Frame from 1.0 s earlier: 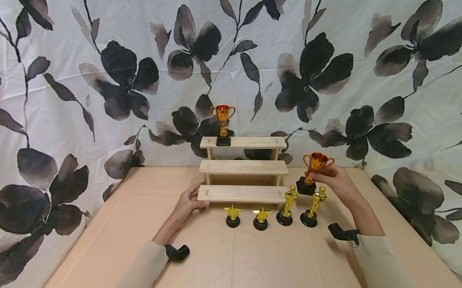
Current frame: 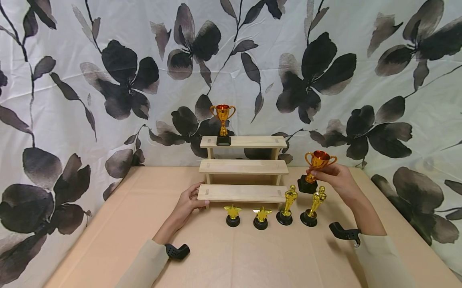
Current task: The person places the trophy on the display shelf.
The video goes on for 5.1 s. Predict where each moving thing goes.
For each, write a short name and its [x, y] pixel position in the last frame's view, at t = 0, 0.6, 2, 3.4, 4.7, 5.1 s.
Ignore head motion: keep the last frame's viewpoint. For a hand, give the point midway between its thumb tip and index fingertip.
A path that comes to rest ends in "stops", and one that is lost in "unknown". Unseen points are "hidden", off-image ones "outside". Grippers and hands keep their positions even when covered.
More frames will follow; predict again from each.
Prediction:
orange-gold cup trophy with black base: [314, 171] [314, 171] [315, 170] [315, 156] [302, 139] [296, 134]
right hand: [317, 169] [316, 169] [318, 167] [317, 153] [306, 135] [299, 130]

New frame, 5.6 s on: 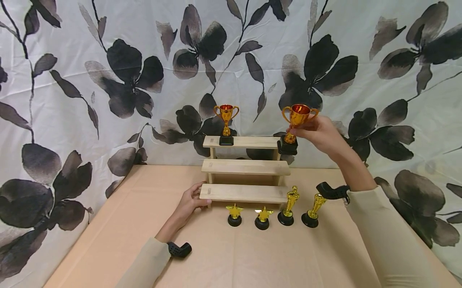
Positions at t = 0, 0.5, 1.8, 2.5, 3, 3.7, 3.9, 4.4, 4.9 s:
orange-gold cup trophy with black base: [294, 130] [284, 123] [269, 109] [267, 103] [266, 102] [264, 107] [263, 108] [262, 112] [262, 116]
right hand: [297, 125] [287, 121] [271, 107] [269, 102] [269, 100] [267, 104] [266, 106] [266, 110] [266, 113]

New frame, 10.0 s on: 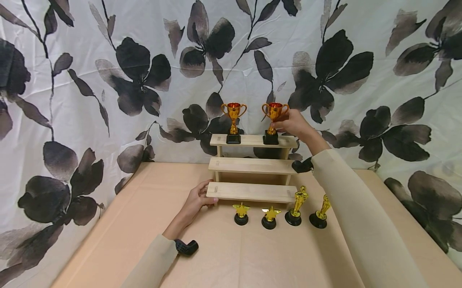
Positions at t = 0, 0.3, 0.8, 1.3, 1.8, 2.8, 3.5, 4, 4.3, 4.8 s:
right hand: [277, 121] [280, 122] [293, 116] [306, 117] [318, 137] [329, 188] [326, 200] [327, 209] stops

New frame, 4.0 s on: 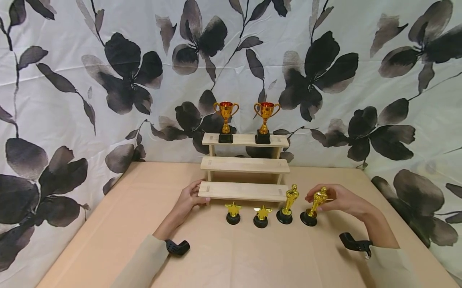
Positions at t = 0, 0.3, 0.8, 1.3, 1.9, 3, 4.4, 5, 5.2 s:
gold figure statuette with round black base: [315, 206] [315, 206] [315, 206] [315, 206] [314, 204] [317, 196] [322, 183] [322, 180] [322, 179]
right hand: [318, 204] [319, 207] [318, 207] [316, 209] [316, 208] [317, 199] [322, 185] stops

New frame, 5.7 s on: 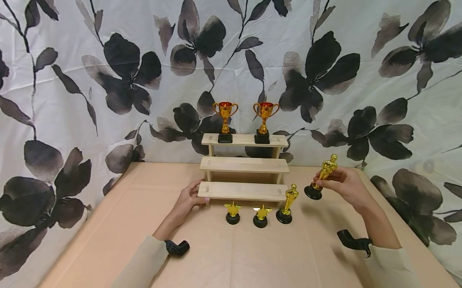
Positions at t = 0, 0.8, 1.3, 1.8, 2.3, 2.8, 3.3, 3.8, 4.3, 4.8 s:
gold figure statuette with round black base: [323, 177] [315, 162] [305, 148] [289, 139] [279, 144] [277, 147] [273, 148] stops
right hand: [322, 180] [314, 165] [305, 152] [290, 143] [281, 148] [279, 151] [276, 152] stops

